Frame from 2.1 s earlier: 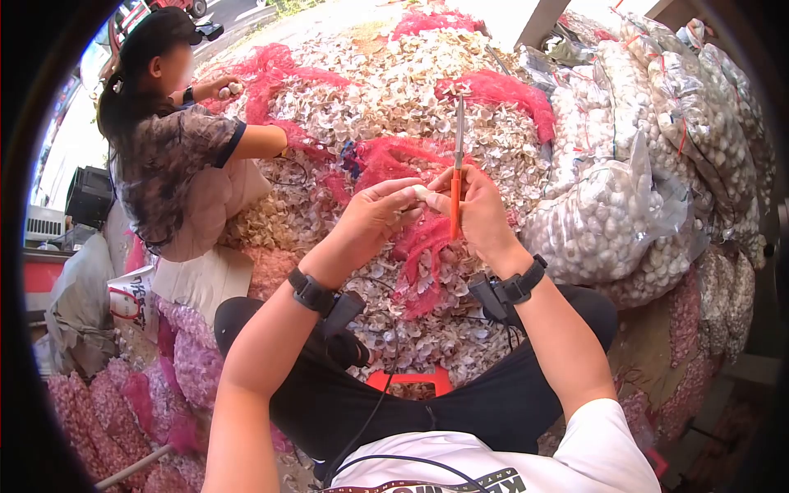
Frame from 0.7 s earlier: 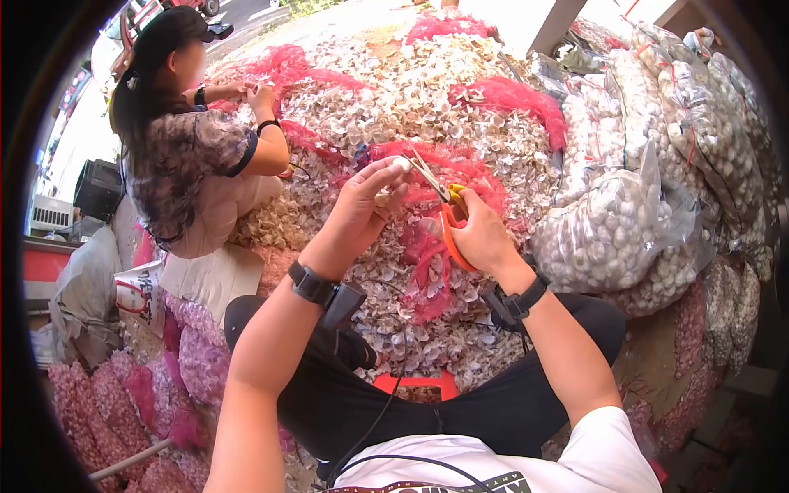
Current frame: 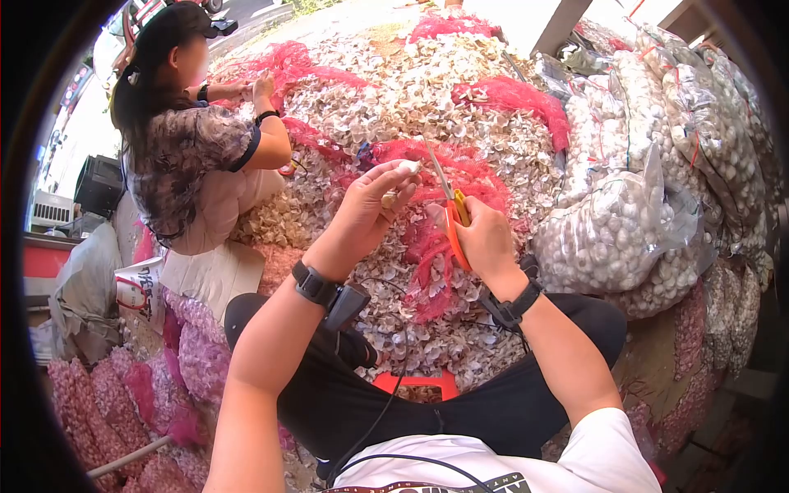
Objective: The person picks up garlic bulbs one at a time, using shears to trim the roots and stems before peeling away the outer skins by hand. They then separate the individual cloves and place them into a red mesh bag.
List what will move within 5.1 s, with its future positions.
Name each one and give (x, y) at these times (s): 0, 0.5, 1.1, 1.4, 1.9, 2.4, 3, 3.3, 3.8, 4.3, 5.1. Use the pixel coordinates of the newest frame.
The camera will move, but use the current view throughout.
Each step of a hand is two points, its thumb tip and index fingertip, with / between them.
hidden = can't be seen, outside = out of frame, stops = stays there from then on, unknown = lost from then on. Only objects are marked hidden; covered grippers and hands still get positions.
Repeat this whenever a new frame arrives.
shears with orange and yellow handles: (452, 202) (465, 186) (469, 184) (444, 200) (439, 203) (446, 191) (446, 202) (446, 201) (447, 200) (467, 184) (460, 192)
small bunch of garlic cloves: (404, 175) (420, 218) (426, 214) (427, 222) (425, 226) (429, 207) (404, 166) (402, 165) (402, 165) (422, 191) (428, 212)
left hand: (400, 169)/(408, 163) (424, 201)/(441, 196) (422, 195)/(438, 185) (433, 202)/(450, 193) (426, 195)/(452, 198) (432, 198)/(441, 197) (405, 164)/(414, 161) (405, 163)/(414, 162) (402, 165)/(415, 163) (421, 186)/(431, 184) (421, 192)/(442, 182)
right hand: (429, 217)/(457, 208) (443, 204)/(454, 197) (447, 206)/(454, 191) (439, 213)/(451, 191) (435, 215)/(447, 194) (443, 208)/(455, 187) (431, 221)/(454, 197) (433, 220)/(454, 194) (435, 220)/(455, 193) (442, 200)/(459, 203) (441, 210)/(448, 190)

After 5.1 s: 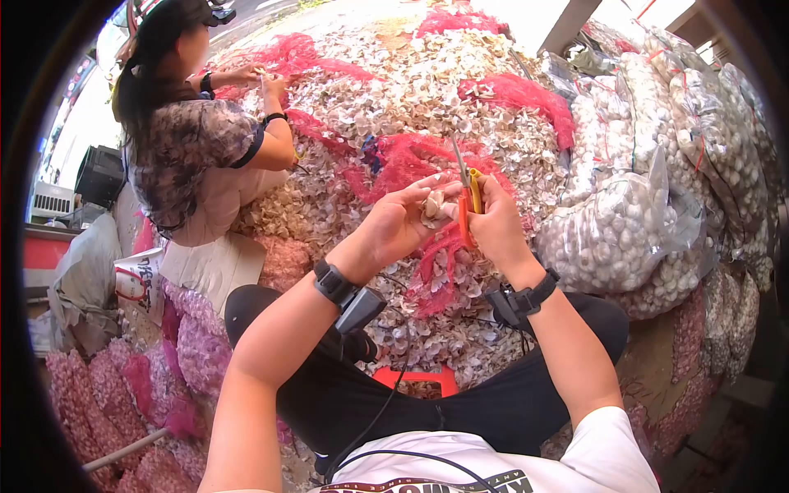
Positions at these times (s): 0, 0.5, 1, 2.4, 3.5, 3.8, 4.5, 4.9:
shears with orange and yellow handles: (467, 187) (475, 176) (466, 186) (456, 198) (442, 186) (440, 193) (483, 174) (693, 183)
small bunch of garlic cloves: (435, 206) (438, 212) (442, 214) (410, 157) hidden hidden hidden hidden
left hand: (428, 186)/(450, 176) (440, 202)/(457, 191) (442, 193)/(459, 188) (409, 158)/(413, 155) (439, 199)/(459, 201) (442, 201)/(458, 199) (450, 193)/(467, 194) (130, 175)/(145, 149)
right hand: (448, 205)/(456, 185) (457, 198)/(462, 182) (455, 203)/(458, 185) (444, 211)/(461, 204) (451, 209)/(460, 184) (453, 214)/(457, 185) (478, 193)/(490, 179) (683, 177)/(676, 183)

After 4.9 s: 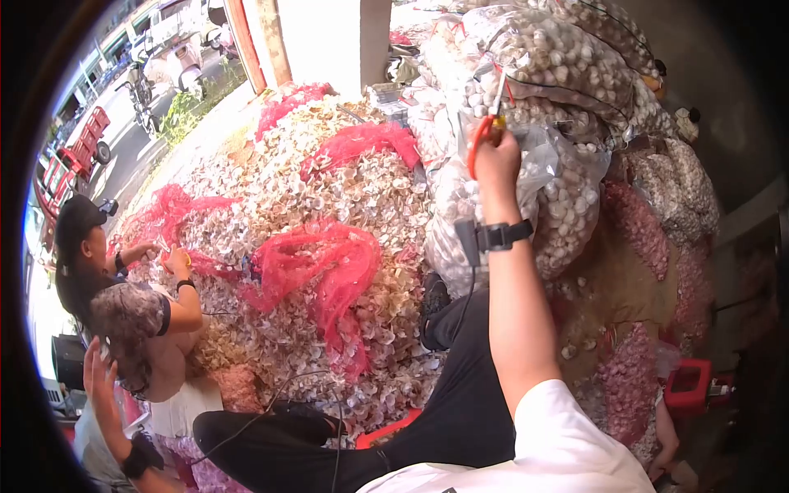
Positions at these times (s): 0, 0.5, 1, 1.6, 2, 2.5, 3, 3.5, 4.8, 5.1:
shears with orange and yellow handles: (492, 121) (531, 144) (533, 147) (452, 135) (320, 190) (299, 196) (304, 224) (306, 230) (312, 238) (310, 239)
left hand: (93, 359)/(95, 340) (162, 449)/(170, 442) (234, 466)/(245, 464) outside (139, 355)/(140, 342) (280, 319)/(274, 316) (343, 348)/(336, 349) (290, 333)/(288, 335) (322, 350)/(319, 351) (318, 345)/(315, 343)
right hand: (473, 126)/(477, 136) (516, 136)/(519, 146) (508, 141)/(521, 150) (436, 128)/(438, 124) (300, 189)/(310, 194) (288, 224)/(304, 209) (300, 245)/(305, 227) (303, 248)/(309, 230) (311, 254)/(314, 233) (311, 252)/(312, 233)

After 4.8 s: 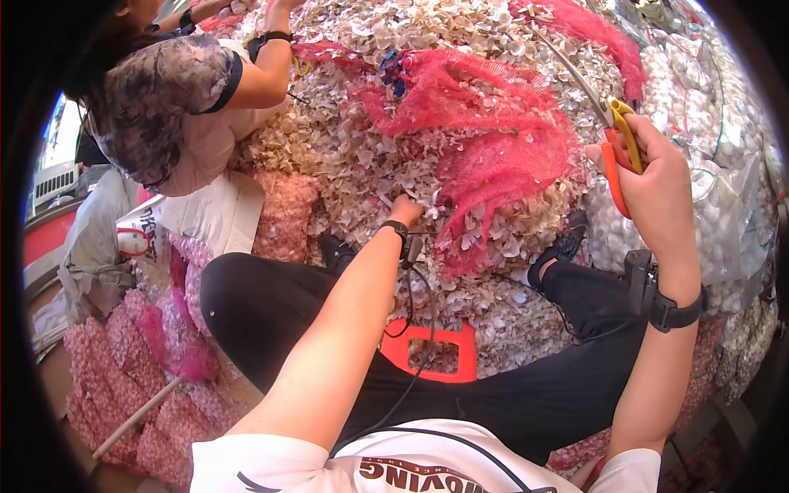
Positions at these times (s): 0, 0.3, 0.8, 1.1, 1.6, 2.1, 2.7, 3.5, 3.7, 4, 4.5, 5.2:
shears with orange and yellow handles: (610, 128) (605, 125) (607, 130) (606, 128) (606, 94) (559, 113) (542, 113) (536, 130) (562, 116) (528, 136) (573, 130) (523, 134)
white garlic bulb: hidden hidden hidden hidden (506, 102) (450, 73) (441, 34) (481, 63) (467, 49) (439, 31) (512, 114) (493, 149)
left hand: (420, 208)/(414, 205) (420, 200)/(415, 194) (443, 139)/(437, 125) (451, 158)/(443, 138) (506, 81)/(524, 102) (416, 65)/(452, 53) (392, 39)/(431, 31) (432, 49)/(465, 61) (411, 44)/(444, 56) (390, 30)/(425, 38) (510, 131)/(498, 101) (342, 75)/(386, 59)
right hand: (597, 151)/(611, 122) (598, 146)/(609, 120) (605, 153)/(614, 119) (604, 148)/(613, 116) (607, 124)/(620, 103) (556, 155)/(587, 112) (514, 168)/(564, 103) (509, 147)/(544, 133) (514, 144)/(562, 109) (487, 187)/(538, 121) (532, 125)/(519, 152) (501, 128)/(493, 138)

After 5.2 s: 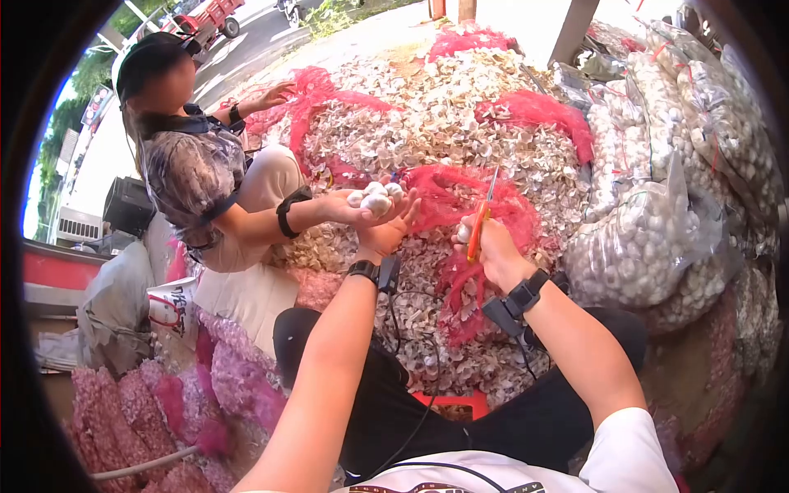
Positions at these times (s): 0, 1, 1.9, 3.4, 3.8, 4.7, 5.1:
shears with orange and yellow handles: (482, 217) (488, 222) (721, 225) (461, 204) (488, 188) (495, 185) (470, 191)
white garlic bulb: (465, 230) (470, 239) hidden (409, 184) (453, 204) (444, 201) (458, 210)
handful of peeled garlic bulbs: (375, 197) (424, 241) (680, 158) hidden hidden hidden hidden
left hand: (365, 191)/(392, 179) (402, 213)/(433, 210) (663, 130)/(687, 146) (408, 191)/(409, 175) (454, 218)/(453, 192) (441, 208)/(448, 190) (447, 209)/(459, 193)
right hand: (467, 216)/(464, 224) (474, 222)/(469, 229) (708, 212)/(705, 220) (445, 227)/(468, 211) (465, 207)/(474, 194) (478, 205)/(487, 192) (464, 217)/(472, 193)

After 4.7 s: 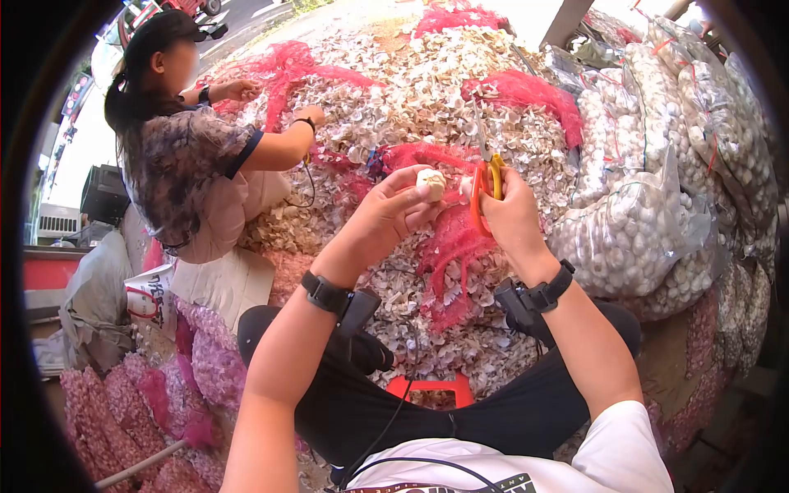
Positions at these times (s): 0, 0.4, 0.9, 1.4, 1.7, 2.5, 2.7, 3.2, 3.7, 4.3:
shears with orange and yellow handles: (486, 168) (459, 173) (462, 177) (457, 193) (455, 197) (458, 196) (458, 204) (462, 196) (479, 178) (452, 209)
white garlic bulb: (430, 184) (445, 194) (404, 157) (402, 158) (408, 159) (399, 155) (409, 162) (405, 157) (378, 150) (348, 147)
left hand: (427, 192)/(434, 171) (434, 193)/(447, 175) (387, 159)/(402, 143) (389, 160)/(399, 144) (396, 165)/(401, 148) (391, 160)/(393, 146) (396, 164)/(397, 149) (392, 162)/(397, 146) (359, 145)/(372, 140) (329, 142)/(342, 143)
right hand: (467, 189)/(477, 175) (452, 202)/(461, 176) (448, 207)/(470, 176) (446, 222)/(471, 194) (443, 225)/(471, 191) (443, 220)/(471, 200) (441, 220)/(472, 198) (449, 218)/(478, 198) (463, 198)/(486, 190) (465, 240)/(477, 223)

